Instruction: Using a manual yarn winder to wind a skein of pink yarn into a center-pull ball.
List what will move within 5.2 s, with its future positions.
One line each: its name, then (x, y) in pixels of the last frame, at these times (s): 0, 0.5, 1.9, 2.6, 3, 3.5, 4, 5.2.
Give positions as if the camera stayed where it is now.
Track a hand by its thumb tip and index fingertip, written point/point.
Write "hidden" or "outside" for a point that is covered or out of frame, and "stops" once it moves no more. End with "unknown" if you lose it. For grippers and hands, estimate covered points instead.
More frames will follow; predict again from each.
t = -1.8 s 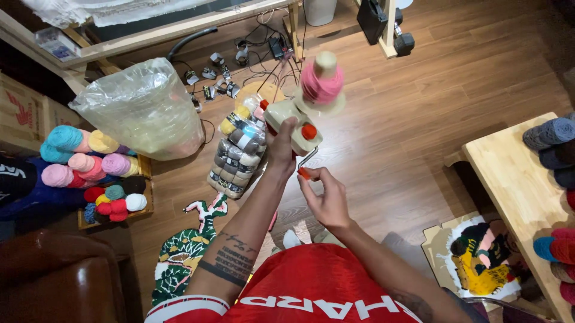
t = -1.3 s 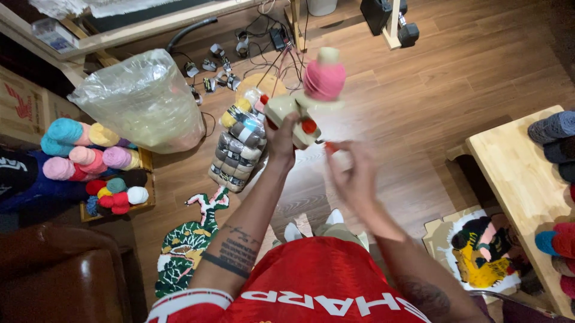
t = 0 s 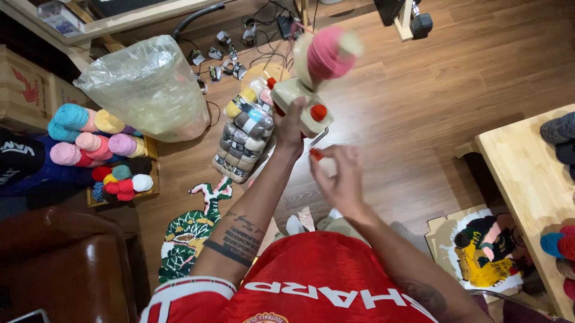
cream hand-crank yarn winder with pink yarn: (305, 96) (312, 101) (314, 103) (317, 103) (314, 110) (312, 111) (316, 107) (315, 104)
left hand: (309, 98)/(294, 90) (316, 106)/(293, 102) (311, 110)/(296, 102) (319, 114)/(302, 103) (318, 115)/(302, 105) (313, 117)/(297, 111) (320, 115)/(304, 105) (315, 108)/(297, 104)
right hand: (309, 160)/(317, 156) (337, 148)/(342, 144) (323, 162)/(329, 156) (320, 166)/(326, 161) (355, 141)/(363, 139) (353, 140)/(359, 137) (354, 138)/(362, 136) (348, 142)/(355, 138)

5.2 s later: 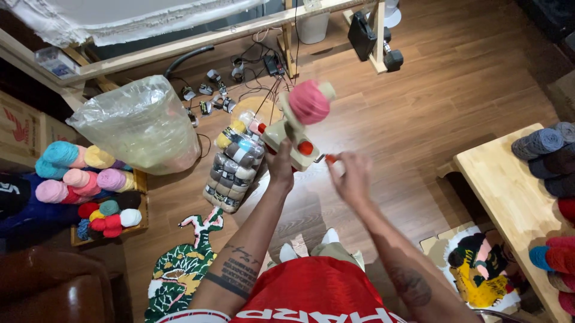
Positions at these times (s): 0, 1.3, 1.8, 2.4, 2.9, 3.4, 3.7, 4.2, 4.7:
cream hand-crank yarn winder with pink yarn: (295, 131) (296, 134) (299, 128) (296, 135) (294, 138) (290, 132) (292, 135) (288, 131) (280, 142)
left hand: (293, 134)/(278, 132) (296, 139)/(280, 130) (296, 138)/(278, 133) (295, 136)/(278, 134) (296, 141)/(279, 137) (290, 136)/(275, 135) (290, 136)/(279, 133) (287, 134)/(275, 130) (282, 146)/(268, 145)
right hand: (328, 165)/(334, 160) (310, 187)/(312, 178) (309, 181)/(316, 177) (317, 176)/(325, 173) (329, 164)/(334, 161) (294, 193)/(299, 187) (321, 171)/(327, 166) (293, 191)/(300, 187) (316, 168)/(321, 166)

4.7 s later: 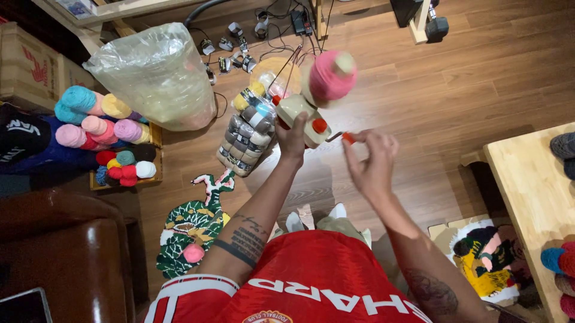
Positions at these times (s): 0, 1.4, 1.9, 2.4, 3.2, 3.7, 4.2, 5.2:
cream hand-crank yarn winder with pink yarn: (308, 109) (314, 95) (323, 98) (323, 105) (327, 102) (325, 103) (326, 103) (317, 109)
left hand: (310, 113)/(293, 111) (315, 95)/(297, 92) (325, 102)/(308, 99) (325, 108)/(307, 102) (326, 108)/(315, 98) (325, 109)/(312, 98) (334, 106)/(314, 92) (315, 113)/(305, 105)
right hand: (344, 143)/(351, 141) (312, 162)/(318, 159) (332, 152)/(342, 149) (363, 134)/(371, 132) (368, 132)/(377, 131) (354, 148)/(357, 137) (326, 161)/(332, 158) (359, 137)/(368, 133)

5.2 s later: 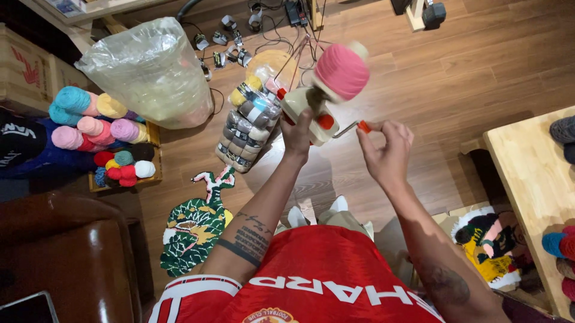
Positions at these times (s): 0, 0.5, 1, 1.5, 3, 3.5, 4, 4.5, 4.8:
cream hand-crank yarn winder with pink yarn: (314, 106) (321, 105) (336, 101) (332, 102) (305, 122) (310, 121) (311, 123) (306, 135) (307, 133)
left hand: (313, 110)/(302, 102) (324, 108)/(310, 99) (329, 100)/(313, 94) (327, 102)/(310, 97) (301, 125)/(289, 117) (304, 122)/(288, 113) (304, 124)/(293, 118) (304, 137)/(292, 132) (304, 134)/(291, 127)
right hand: (358, 133)/(367, 129) (358, 132)/(365, 130) (357, 146)/(363, 142) (329, 164)/(336, 161) (325, 172)/(331, 165) (317, 176)/(326, 170) (339, 160)/(349, 157) (345, 160)/(351, 153) (326, 177)/(333, 173)

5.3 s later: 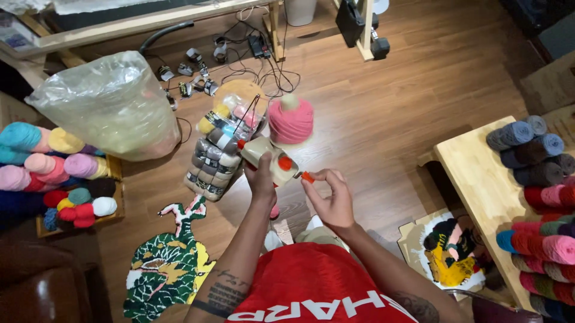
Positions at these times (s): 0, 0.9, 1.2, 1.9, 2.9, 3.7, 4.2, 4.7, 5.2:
cream hand-crank yarn winder with pink yarn: (275, 153) (266, 142) (269, 146) (274, 142) (277, 133) (282, 130) (294, 131) (287, 140) (282, 146)
left hand: (273, 151)/(256, 148) (264, 141)/(249, 142) (266, 147)/(245, 143) (272, 143)/(253, 138) (275, 135)/(260, 131) (278, 131)/(263, 126) (286, 131)/(271, 126) (280, 140)/(264, 135) (279, 147)/(263, 141)
right hand: (302, 183)/(310, 178) (282, 194)/(290, 190) (310, 173)/(315, 164) (307, 175)/(311, 167) (296, 180)/(303, 178) (309, 170)/(313, 163) (299, 190)/(309, 189) (320, 169)/(328, 168) (322, 169)/(327, 165)

